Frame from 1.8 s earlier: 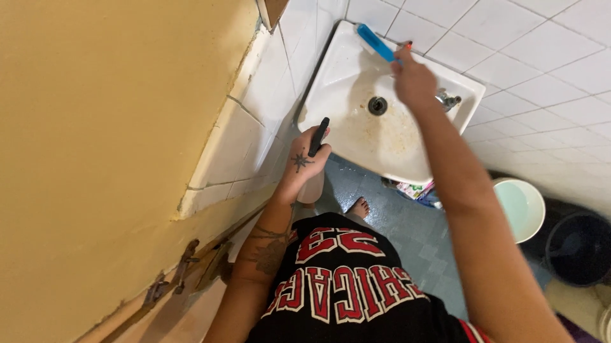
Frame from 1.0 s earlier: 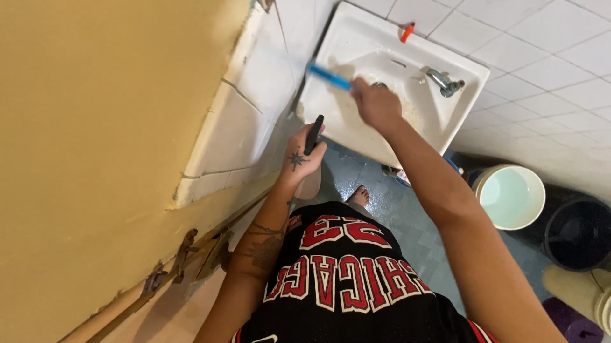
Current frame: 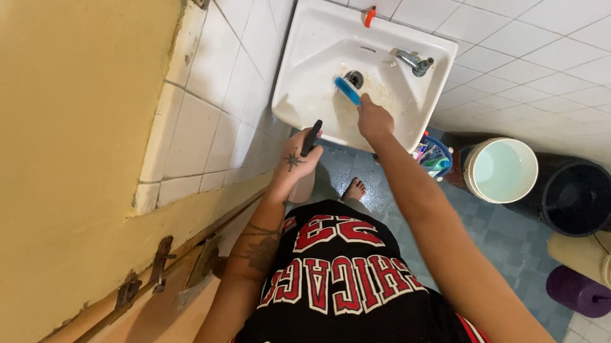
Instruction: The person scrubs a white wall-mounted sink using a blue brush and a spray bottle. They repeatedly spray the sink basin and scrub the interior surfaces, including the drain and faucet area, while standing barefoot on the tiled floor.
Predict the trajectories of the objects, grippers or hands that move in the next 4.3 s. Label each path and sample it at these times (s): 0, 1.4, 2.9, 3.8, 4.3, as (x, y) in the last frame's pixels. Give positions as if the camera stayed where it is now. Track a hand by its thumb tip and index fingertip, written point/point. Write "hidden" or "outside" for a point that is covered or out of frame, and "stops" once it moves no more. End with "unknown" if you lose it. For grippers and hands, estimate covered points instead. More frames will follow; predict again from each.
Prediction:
blue scrub brush: (348, 92) (400, 110) (397, 145) (381, 160) (373, 161)
spray bottle with black nozzle: (306, 161) (321, 174) (330, 178) (324, 200) (323, 209)
left hand: (317, 148)/(321, 135) (333, 163)/(338, 154) (344, 168)/(352, 158) (338, 182)/(343, 174) (338, 199)/(339, 190)
right hand: (358, 108)/(361, 107) (413, 137)/(412, 131) (411, 165)/(411, 159) (400, 179)/(399, 173) (390, 181)/(391, 173)

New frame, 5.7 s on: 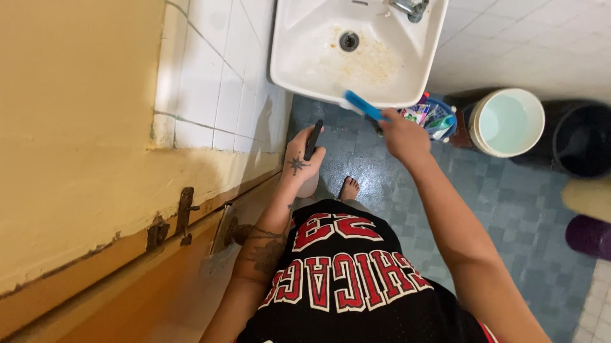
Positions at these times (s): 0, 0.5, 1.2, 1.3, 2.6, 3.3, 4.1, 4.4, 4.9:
blue scrub brush: (365, 107) (352, 108) (428, 105) (430, 92) (447, 25) (435, 25) (432, 27) (432, 49) (422, 33)
spray bottle with black nozzle: (309, 159) (334, 155) (351, 149) (351, 146) (353, 91) (356, 89) (358, 93) (356, 92) (348, 92)
left hand: (318, 146)/(320, 126) (344, 143)/(350, 126) (365, 134)/(368, 132) (365, 132)/(370, 123) (366, 81)/(375, 65) (371, 78)/(375, 59) (373, 79)/(378, 62) (370, 80)/(374, 64) (362, 78)/(365, 64)
right hand: (382, 125)/(383, 116) (368, 128)/(369, 121) (436, 129)/(439, 126) (439, 116)/(443, 112) (451, 53)/(457, 52) (430, 55)/(437, 48) (431, 55)/(434, 51) (442, 78)/(443, 72) (438, 57)/(439, 50)

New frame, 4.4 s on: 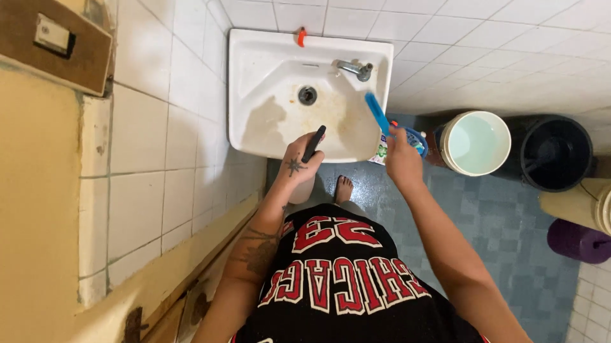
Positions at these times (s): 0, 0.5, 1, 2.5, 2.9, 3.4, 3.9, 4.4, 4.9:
blue scrub brush: (378, 113) (368, 97) (368, 100) (374, 108) (354, 86) (352, 98) (349, 98) (368, 126) (411, 102)
spray bottle with black nozzle: (306, 165) (299, 165) (303, 163) (302, 163) (304, 163) (297, 164) (293, 166) (296, 168) (307, 158)
left hand: (318, 154)/(322, 136) (310, 153)/(314, 136) (314, 152)/(317, 135) (313, 153)/(320, 133) (314, 153)/(320, 134) (306, 154)/(311, 133) (303, 155)/(307, 135) (306, 157)/(311, 138) (318, 148)/(325, 135)
right hand: (390, 141)/(391, 134) (386, 119)/(386, 112) (388, 124)/(387, 116) (394, 133)/(393, 125) (377, 117)/(369, 105) (378, 121)/(364, 112) (373, 119)/(360, 110) (389, 138)/(386, 131) (425, 132)/(420, 133)

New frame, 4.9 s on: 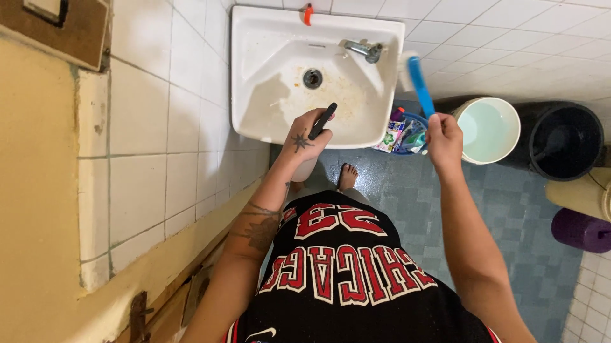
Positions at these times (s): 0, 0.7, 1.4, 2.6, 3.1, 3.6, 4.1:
blue scrub brush: (421, 86) (421, 68) (420, 31) (381, 26) (417, 48) (397, 91) (391, 126)
spray bottle with black nozzle: (312, 143) (317, 130) (300, 135) (285, 133) (306, 122) (327, 124) (328, 136)
left hand: (324, 133)/(332, 119) (331, 117)/(336, 112) (309, 120)/(315, 102) (294, 117)/(298, 100) (317, 109)/(324, 88) (340, 113)/(347, 96) (341, 124)/(346, 113)
right hand: (435, 117)/(429, 118) (446, 90)/(445, 85) (453, 32)/(453, 43) (411, 22)/(416, 31) (442, 63)/(445, 68) (406, 116)/(407, 123) (403, 149)/(404, 154)

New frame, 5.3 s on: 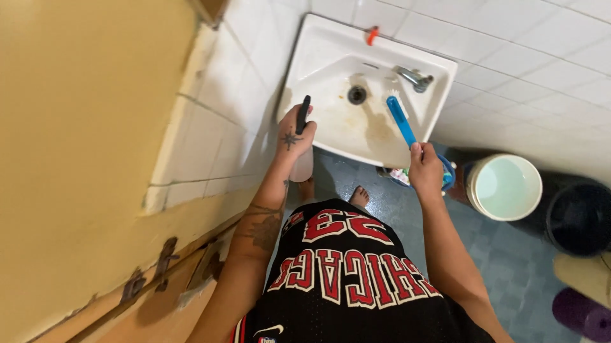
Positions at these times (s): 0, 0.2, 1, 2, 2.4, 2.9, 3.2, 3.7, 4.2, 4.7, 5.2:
blue scrub brush: (401, 121) (388, 124) (388, 126) (368, 39) (338, 36) (316, 31) (322, 36) (331, 53) (316, 83) (383, 79) (364, 103)
spray bottle with black nozzle: (302, 140) (299, 142) (302, 144) (297, 145) (294, 147) (285, 150) (287, 153) (287, 154) (288, 152) (290, 153) (298, 157)
left hand: (311, 125)/(311, 110) (308, 124)/(308, 117) (311, 127)/(314, 123) (303, 131)/(304, 112) (301, 133)/(303, 114) (291, 135)/(293, 116) (293, 137)/(294, 118) (293, 137)/(293, 121) (295, 136)/(295, 118) (297, 136)/(297, 118) (305, 141)/(308, 131)
right hand: (416, 144)/(414, 149) (404, 145)/(401, 150) (405, 146)/(399, 151) (391, 50)/(400, 52) (359, 47)/(364, 52) (333, 48)/(338, 58) (342, 48)/(344, 61) (346, 70)/(350, 79) (331, 98)/(335, 108) (399, 91)/(409, 98) (379, 114)/(382, 123)

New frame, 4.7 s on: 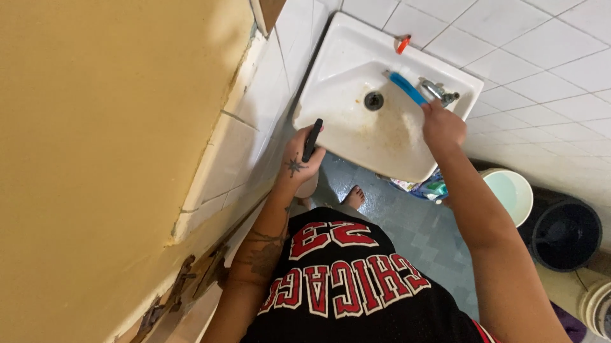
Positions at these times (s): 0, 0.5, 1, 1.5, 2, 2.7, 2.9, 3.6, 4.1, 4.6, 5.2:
blue scrub brush: (408, 90) (384, 111) (373, 119) (323, 118) (326, 68) (324, 79) (309, 115) (321, 151) (331, 143) (375, 143) (431, 135)
spray bottle with black nozzle: (308, 160) (314, 164) (304, 169) (298, 192) (288, 186) (285, 187) (284, 180) (284, 180) (296, 183) (320, 192) (326, 193)
left hand: (318, 144)/(319, 124) (323, 148)/(327, 137) (316, 154)/(316, 149) (303, 175)/(298, 156) (294, 171)/(295, 151) (290, 173)/(291, 152) (293, 167)/(291, 147) (289, 165)/(289, 145) (307, 170)/(310, 152) (334, 182)/(338, 166) (344, 180)/(346, 181)
right hand: (424, 105)/(432, 112) (400, 125)/(400, 134) (384, 145)/(378, 148) (339, 142)/(334, 146) (330, 96)/(324, 103) (330, 107)/(325, 114) (320, 138)/(320, 142) (337, 170)/(340, 168) (345, 159)/(349, 162) (395, 159)/(392, 158) (441, 152)/(444, 160)

